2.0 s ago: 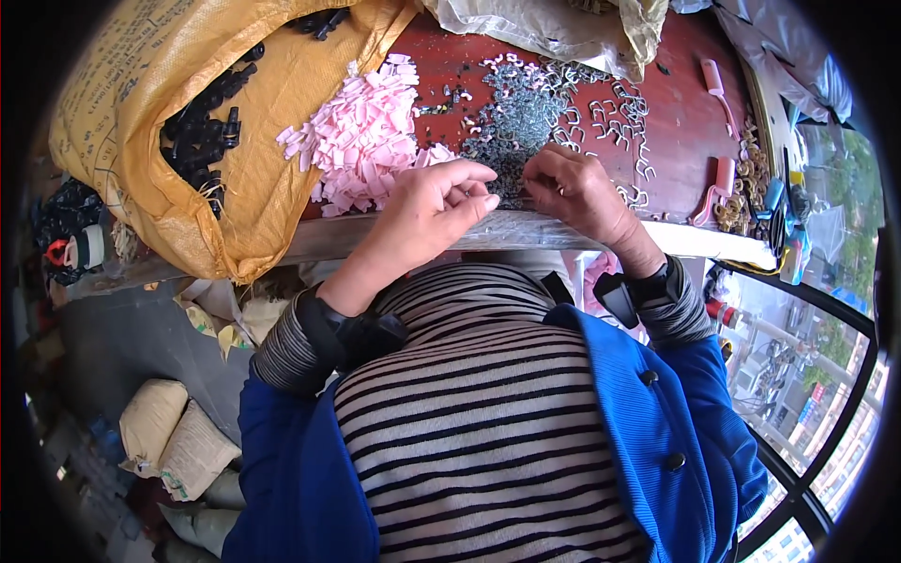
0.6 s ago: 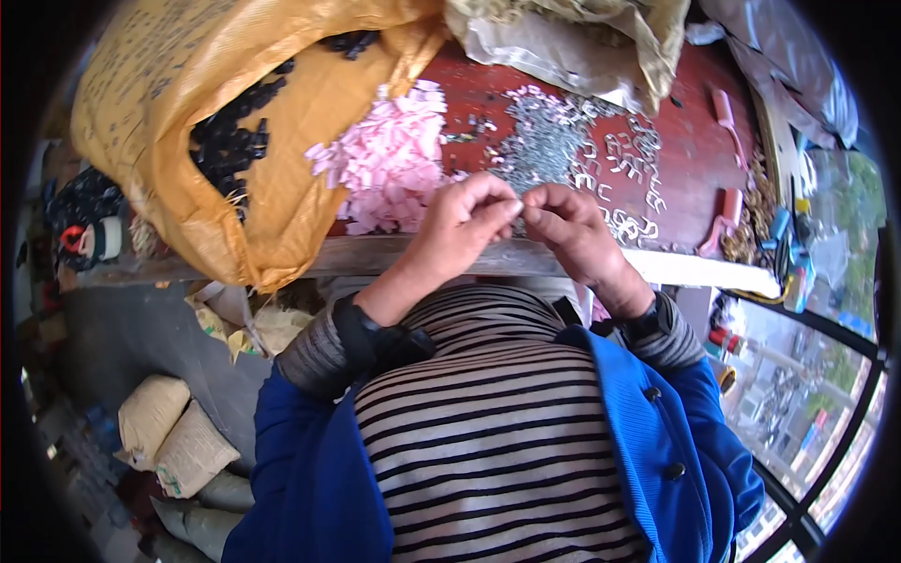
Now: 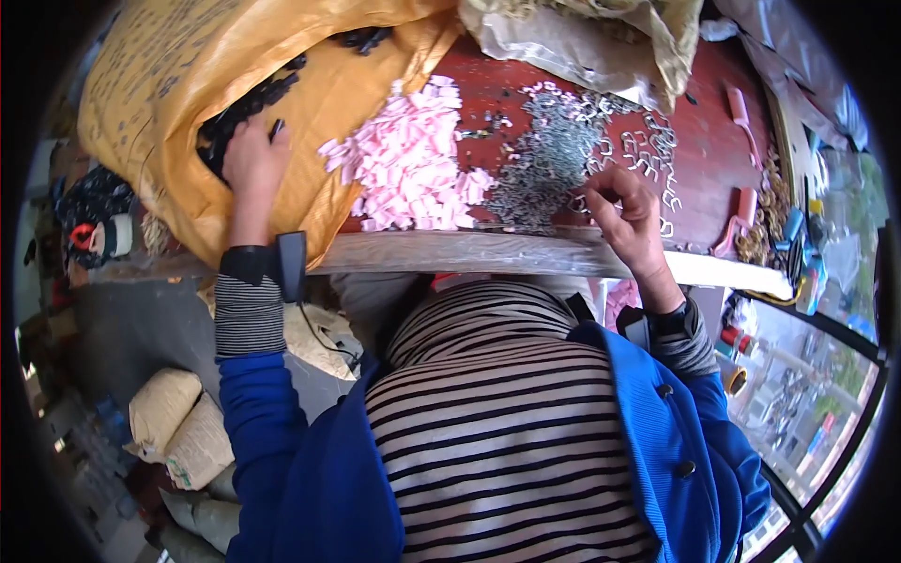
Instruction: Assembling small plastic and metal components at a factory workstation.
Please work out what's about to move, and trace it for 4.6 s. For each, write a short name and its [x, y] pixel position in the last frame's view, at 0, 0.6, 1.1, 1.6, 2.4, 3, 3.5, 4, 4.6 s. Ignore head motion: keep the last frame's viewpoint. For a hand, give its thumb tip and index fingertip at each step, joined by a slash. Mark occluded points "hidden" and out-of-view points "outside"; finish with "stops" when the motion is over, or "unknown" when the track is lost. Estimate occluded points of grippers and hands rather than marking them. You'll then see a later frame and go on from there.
black plastic housing: [277, 129] [430, 154] [539, 208] [545, 216] [361, 176] [540, 221] [535, 216] [521, 195] [522, 191]
left hand: [285, 125]/[264, 117] [441, 162]/[441, 157] [514, 197]/[540, 196] [522, 211]/[543, 215] [337, 181]/[361, 171] [516, 209]/[540, 211] [513, 205]/[538, 213] [502, 196]/[521, 197] [495, 197]/[512, 186]
right hand: [591, 195]/[597, 192] [590, 207]/[598, 183] [547, 221]/[554, 166] [545, 226]/[543, 178] [601, 199]/[605, 186] [559, 204]/[549, 203] [554, 201]/[540, 199] [563, 206]/[555, 208] [554, 206]/[548, 204]

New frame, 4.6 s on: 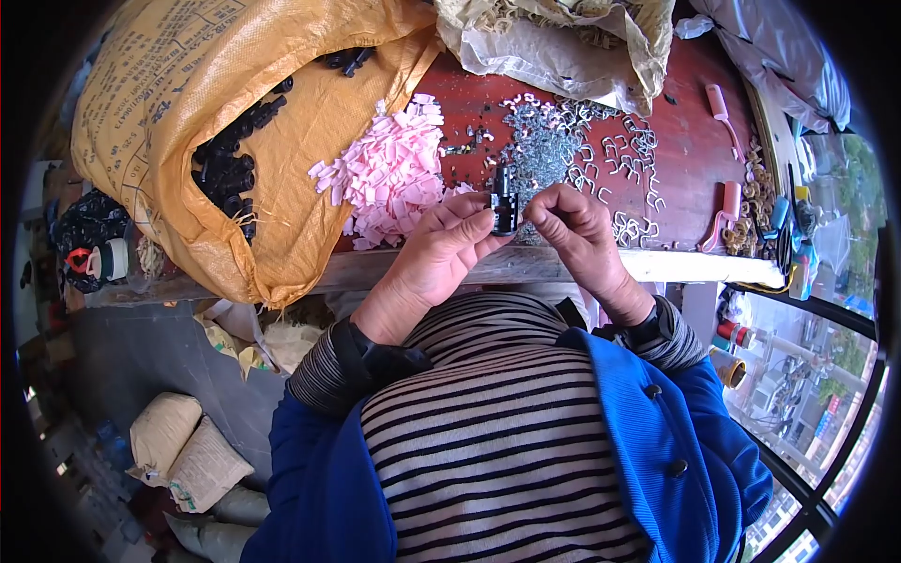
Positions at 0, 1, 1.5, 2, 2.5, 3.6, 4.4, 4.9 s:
black plastic housing: [504, 203] [516, 214] [518, 225] [386, 194] [364, 203] [481, 196] [616, 239] [697, 283]
beige plastic insert: hidden hidden hidden hidden hidden [521, 206] [641, 254] [694, 286]
left hand: [478, 211]/[494, 198] [494, 219]/[512, 212] [505, 238]/[523, 230] [371, 206]/[389, 192] [356, 218]/[369, 200] [467, 208]/[493, 194] [609, 245]/[617, 232] [691, 281]/[689, 275]
right hand: [536, 215]/[531, 213] [529, 234]/[537, 227] [530, 242]/[538, 236] [501, 215]/[496, 203] [529, 69]/[525, 51] [526, 209]/[527, 197] [651, 255]/[643, 250] [707, 287]/[698, 282]

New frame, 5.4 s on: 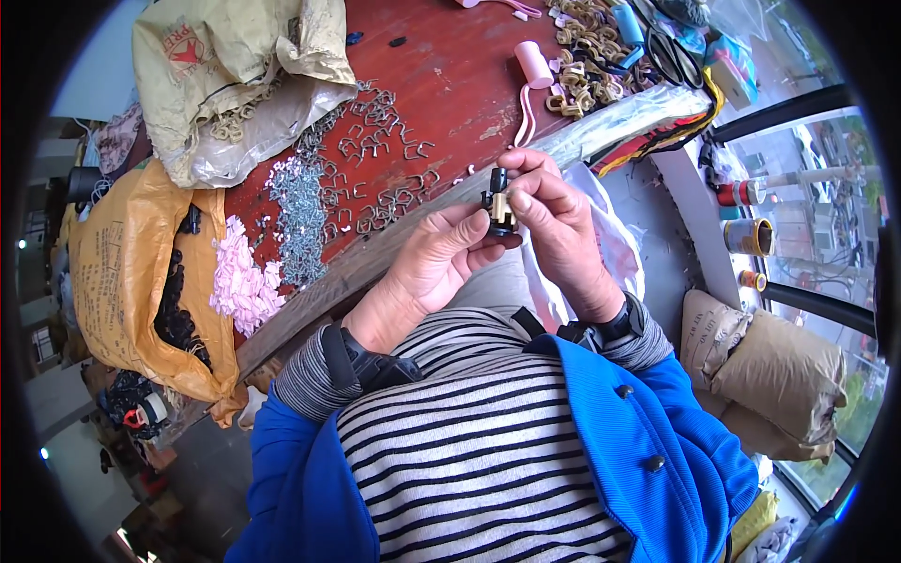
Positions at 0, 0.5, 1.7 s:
black plastic housing: [498, 204] [450, 229] [234, 298]
beige plastic insert: [498, 210] [450, 235] [238, 299]
left hand: [479, 210]/[503, 206] [436, 237]/[460, 225] [235, 305]/[237, 292]
right hand: [515, 200]/[506, 201] [492, 225]/[497, 208] [272, 271]/[271, 261]

